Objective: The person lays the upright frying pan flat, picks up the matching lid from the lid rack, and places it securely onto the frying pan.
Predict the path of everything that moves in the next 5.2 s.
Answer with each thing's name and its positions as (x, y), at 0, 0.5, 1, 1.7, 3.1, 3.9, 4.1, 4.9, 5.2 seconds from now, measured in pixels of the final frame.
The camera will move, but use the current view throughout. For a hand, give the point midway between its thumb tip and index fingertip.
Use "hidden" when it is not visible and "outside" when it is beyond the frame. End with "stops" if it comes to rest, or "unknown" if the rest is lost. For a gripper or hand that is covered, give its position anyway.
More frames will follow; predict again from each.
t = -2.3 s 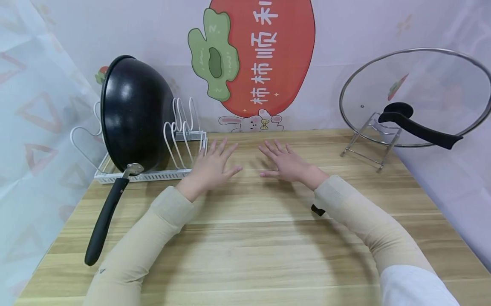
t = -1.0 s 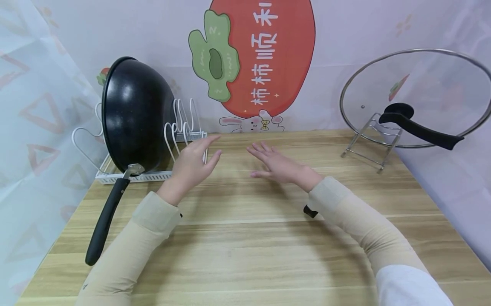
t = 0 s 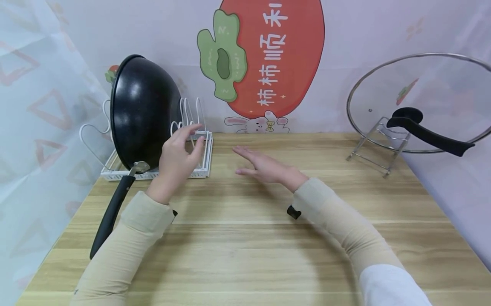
left hand: (200, 132) (193, 128) (190, 128) (186, 129) (189, 129) stops
right hand: (234, 160) (226, 159) (221, 163) (214, 161) (203, 158) (194, 158) stops

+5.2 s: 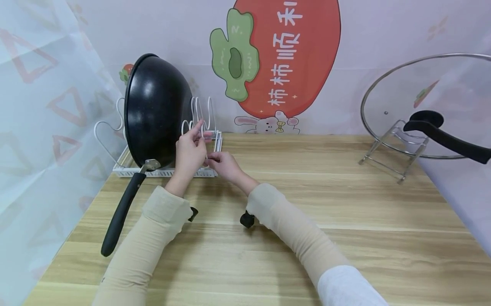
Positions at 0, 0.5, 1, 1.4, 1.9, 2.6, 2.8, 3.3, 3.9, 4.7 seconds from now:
black frying pan: (156, 114) (156, 114) (157, 115) (162, 116) (165, 116) (167, 115) (167, 115) (171, 115) stops
white wire pan rack: (166, 150) (165, 150) (165, 151) (170, 152) (171, 151) (173, 152) stops
left hand: (202, 127) (202, 127) (203, 127) (208, 127) (210, 127) (213, 127) (213, 127) (216, 127) stops
right hand: (204, 160) (203, 161) (205, 161) (209, 161) (212, 162) (214, 161) (214, 161) stops

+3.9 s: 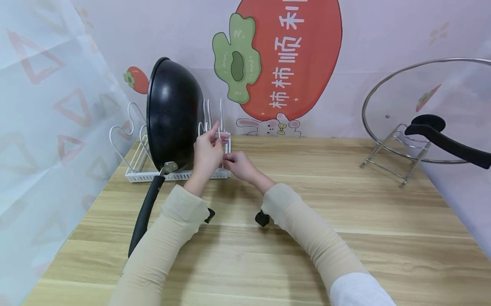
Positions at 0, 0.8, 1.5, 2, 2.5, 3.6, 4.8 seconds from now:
black frying pan: (174, 116) (174, 118) (174, 118) (179, 118) (183, 118) (191, 118) (194, 118)
white wire pan rack: (178, 153) (178, 153) (178, 153) (182, 154) (185, 153) (190, 153) (193, 154)
left hand: (219, 128) (219, 127) (219, 128) (224, 128) (228, 127) (236, 127) (240, 132)
right hand: (220, 162) (220, 162) (220, 162) (224, 162) (228, 161) (234, 160) (237, 161)

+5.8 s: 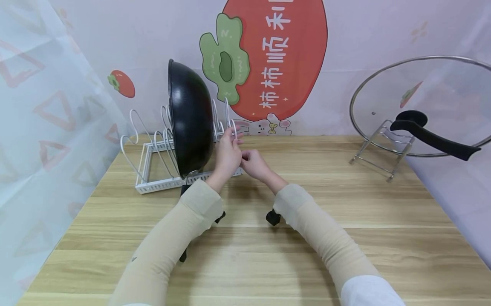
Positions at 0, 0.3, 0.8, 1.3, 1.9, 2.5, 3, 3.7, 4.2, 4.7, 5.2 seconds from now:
black frying pan: (190, 120) (193, 120) (196, 120) (197, 120) (200, 120) (203, 118) stops
white wire pan rack: (189, 156) (191, 155) (193, 155) (194, 154) (197, 154) (199, 154) stops
left hand: (239, 133) (241, 133) (244, 131) (246, 131) (248, 130) (250, 129) stops
right hand: (235, 160) (237, 160) (241, 160) (242, 160) (245, 159) stops

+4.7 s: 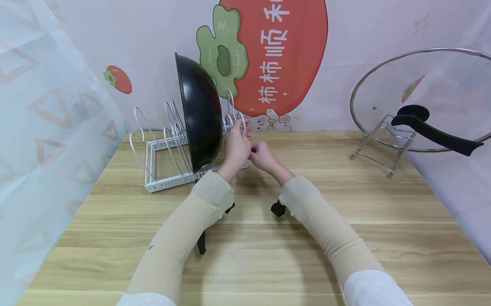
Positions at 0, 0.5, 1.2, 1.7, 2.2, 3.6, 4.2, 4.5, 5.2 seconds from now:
left hand: (249, 126) (250, 126) (252, 127) (254, 129) (253, 132) (248, 141) (239, 161) (230, 172) (199, 176)
right hand: (243, 153) (246, 154) (248, 156) (247, 155) (248, 155) (252, 151) (258, 158) (261, 163) (253, 177)

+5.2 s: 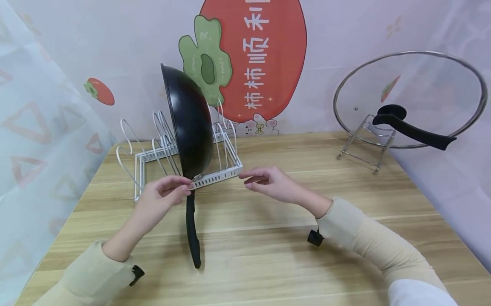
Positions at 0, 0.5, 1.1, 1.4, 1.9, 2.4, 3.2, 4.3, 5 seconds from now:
left hand: (187, 186) (176, 187) (185, 190) (187, 190) (198, 196) (200, 203) (198, 209) (198, 211) (206, 207)
right hand: (243, 184) (234, 200) (214, 222) (209, 228) (197, 236) (187, 242) (185, 245) (189, 247) (200, 241)

